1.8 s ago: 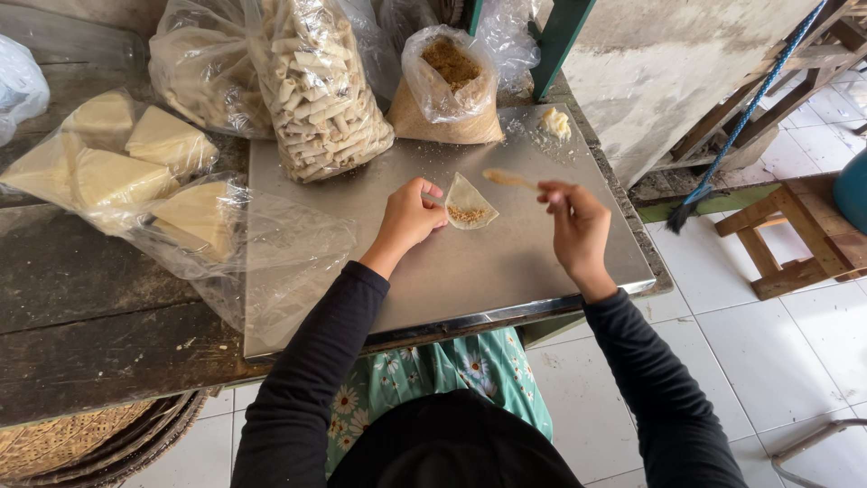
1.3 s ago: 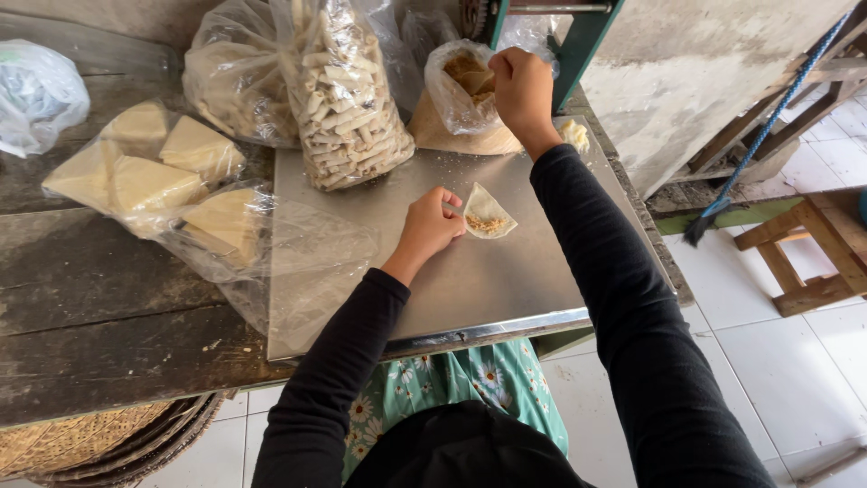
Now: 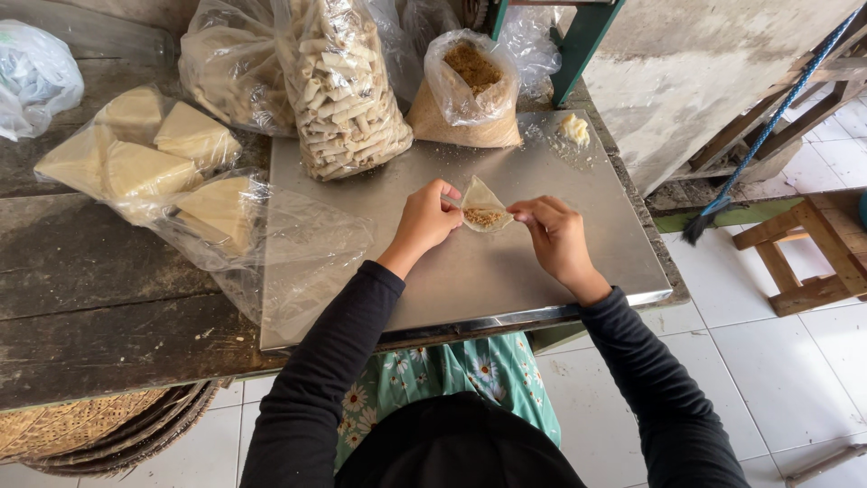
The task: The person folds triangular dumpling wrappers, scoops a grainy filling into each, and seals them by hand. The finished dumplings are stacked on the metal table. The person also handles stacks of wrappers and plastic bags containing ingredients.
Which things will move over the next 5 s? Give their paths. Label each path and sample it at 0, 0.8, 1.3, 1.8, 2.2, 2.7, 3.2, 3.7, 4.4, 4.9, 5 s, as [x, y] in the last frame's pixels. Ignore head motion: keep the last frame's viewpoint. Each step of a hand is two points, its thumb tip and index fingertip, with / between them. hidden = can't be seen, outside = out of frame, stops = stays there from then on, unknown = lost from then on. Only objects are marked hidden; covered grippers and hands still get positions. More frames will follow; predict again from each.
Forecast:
small plastic spoon: [490, 207] [536, 61] [475, 71] stops
left hand: [458, 212]/[456, 197] [467, 207]/[465, 196] [479, 214]/[475, 199] [476, 212]/[472, 201] [480, 215]/[474, 213] [478, 217]/[472, 214] [474, 219]/[469, 212] [478, 218]/[471, 211] [475, 207]/[470, 205] stops
right hand: [521, 212]/[516, 208] [569, 91]/[566, 78] [503, 205]/[518, 191] [500, 212]/[508, 205] [489, 218]/[486, 207] [483, 228]/[480, 213] [482, 224]/[480, 212] [481, 224]/[480, 211] [483, 204]/[486, 199] stops

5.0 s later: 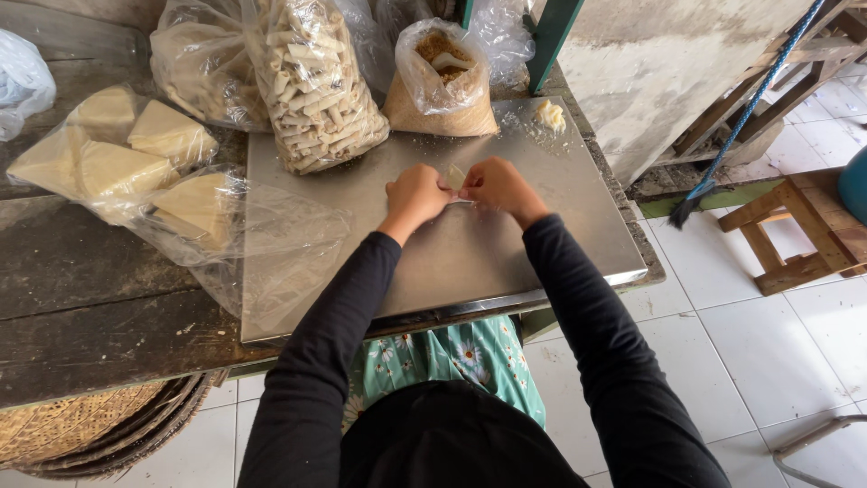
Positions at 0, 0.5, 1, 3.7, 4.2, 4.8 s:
clear plastic bag of wrappers: [158, 187] [158, 187] [158, 187] [215, 193] [157, 184] [158, 192]
left hand: [454, 196]/[447, 194] [454, 198]/[451, 196] [457, 187]/[451, 187] [303, 272]/[295, 269] [170, 255]/[160, 256] [159, 288]/[139, 261]
right hand: [461, 196]/[468, 192] [465, 200]/[469, 193] [465, 186]/[469, 182] [254, 38]/[253, 47] [202, 249]/[181, 243] [192, 241]/[169, 229]

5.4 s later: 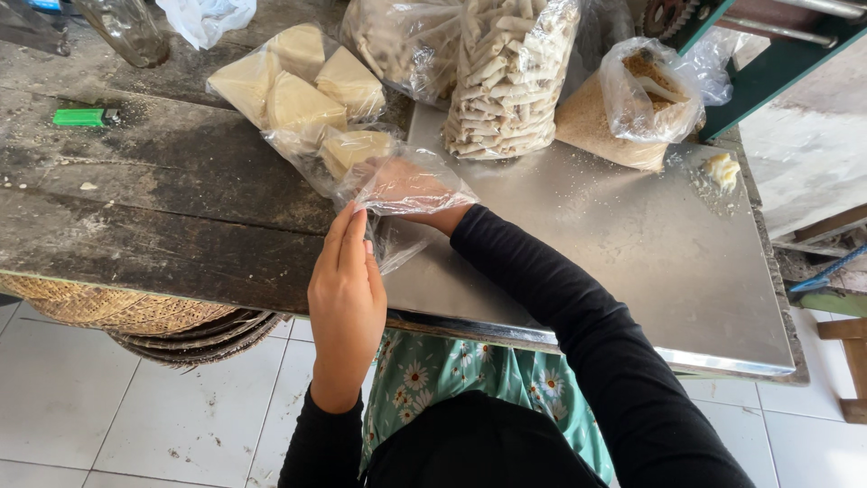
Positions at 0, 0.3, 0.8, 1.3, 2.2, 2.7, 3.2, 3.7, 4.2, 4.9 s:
clear plastic bag of wrappers: [333, 134] [335, 133] [331, 128] [353, 147] stops
stack of triangular wrappers: hidden hidden hidden [424, 208] [605, 256] [740, 175] [634, 193] [647, 184] [642, 186] [637, 204]
left hand: [368, 243]/[359, 210] [367, 235]/[360, 203] [368, 210]/[365, 178] [411, 213]/[410, 188] [686, 182]/[681, 159] [652, 192]/[650, 169] [633, 199]/[627, 181] [637, 195]/[640, 190] [642, 191]/[640, 190] [635, 201]/[637, 194]
right hand: [362, 196]/[358, 172] [364, 190]/[355, 172] [371, 160]/[371, 146] [457, 232]/[445, 230] [615, 212]/[602, 201] [766, 157]/[756, 151] [643, 163]/[637, 148] [670, 203]/[665, 190] [664, 196]/[657, 187] [762, 144]/[754, 141]

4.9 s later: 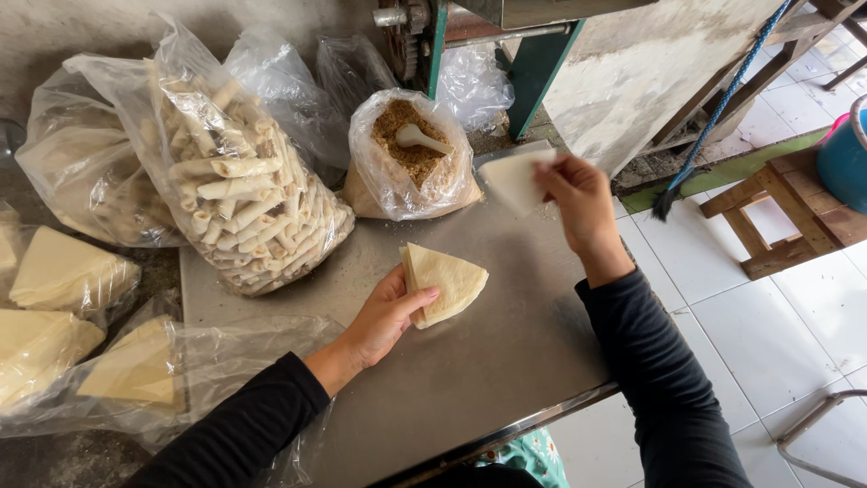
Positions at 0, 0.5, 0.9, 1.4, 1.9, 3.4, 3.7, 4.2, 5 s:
stack of triangular wrappers: [442, 283] [440, 283] [441, 284] [428, 271] [430, 269] [440, 280] [440, 280] [440, 281] [429, 268]
single triangular wrapper: [515, 180] [506, 193] [504, 198] [505, 211] [505, 211] hidden hidden hidden hidden
left hand: [434, 287]/[441, 266] [426, 285]/[438, 265] [428, 283]/[439, 268] [434, 313]/[436, 258] [438, 312]/[436, 258] [436, 290]/[440, 267] [437, 291]/[440, 266] [436, 290]/[441, 268] [443, 301]/[439, 262]
right hand: [537, 167]/[529, 162] [508, 212]/[504, 210] [503, 221]/[498, 215] [457, 308]/[446, 290] [451, 290]/[444, 284] [526, 227]/[502, 222] [529, 228]/[504, 222] [505, 230]/[500, 224] [454, 303]/[447, 291]

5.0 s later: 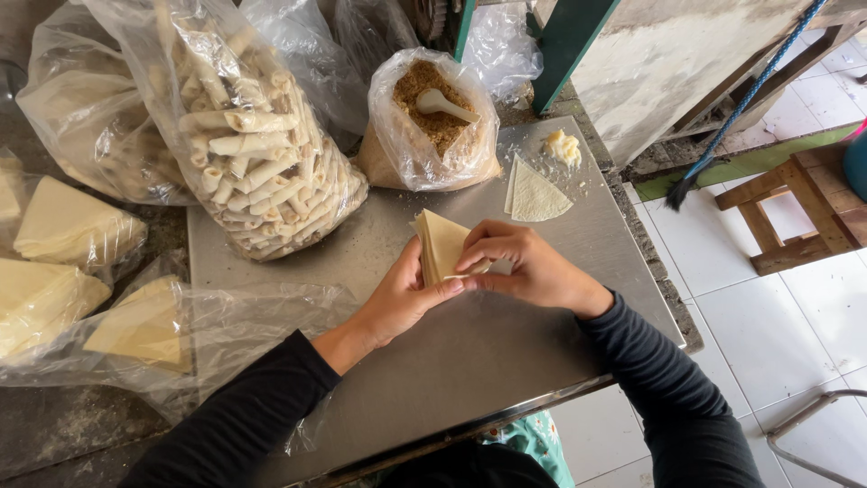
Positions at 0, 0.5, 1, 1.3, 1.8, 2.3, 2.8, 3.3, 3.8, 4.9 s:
single triangular wrapper: hidden [555, 152] [532, 190] [532, 189] [542, 195] [542, 195] hidden hidden hidden hidden
single triangular wrapper: hidden hidden hidden hidden hidden [463, 252] [541, 198] [535, 197] [545, 200] [545, 200]
right hand: [471, 286]/[463, 273] [567, 161]/[560, 151] [542, 208]/[535, 203] [540, 215]/[533, 210] [486, 290]/[475, 258] [487, 255]/[481, 248] [551, 188]/[545, 187] [546, 213]/[537, 212] [493, 279]/[483, 249] [466, 284]/[465, 276]

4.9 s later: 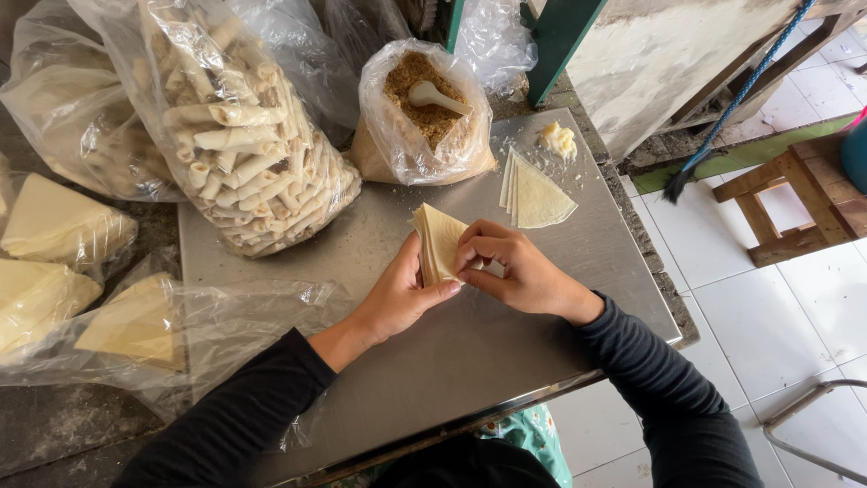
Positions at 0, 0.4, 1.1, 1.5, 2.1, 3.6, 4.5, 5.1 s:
stack of triangular wrappers: [442, 243] [440, 242] [445, 252] [449, 251] [453, 246] [458, 250] [447, 246] [448, 246]
single triangular wrapper: hidden hidden [458, 238] [545, 170] [534, 186] hidden hidden hidden
single triangular wrapper: hidden hidden hidden hidden hidden [540, 195] [554, 210] [554, 210]
left hand: [457, 283]/[452, 240] [458, 280]/[453, 236] [446, 260]/[446, 238] [442, 258]/[446, 243] [447, 277]/[449, 235] [456, 290]/[451, 235] [458, 294]/[452, 238] [461, 284]/[456, 237]
right hand: [462, 279]/[461, 271] [464, 276]/[463, 269] [476, 246]/[468, 234] [554, 186]/[550, 182] [515, 236]/[514, 207] [553, 216]/[545, 214] [472, 291]/[466, 275] [470, 283]/[464, 275]

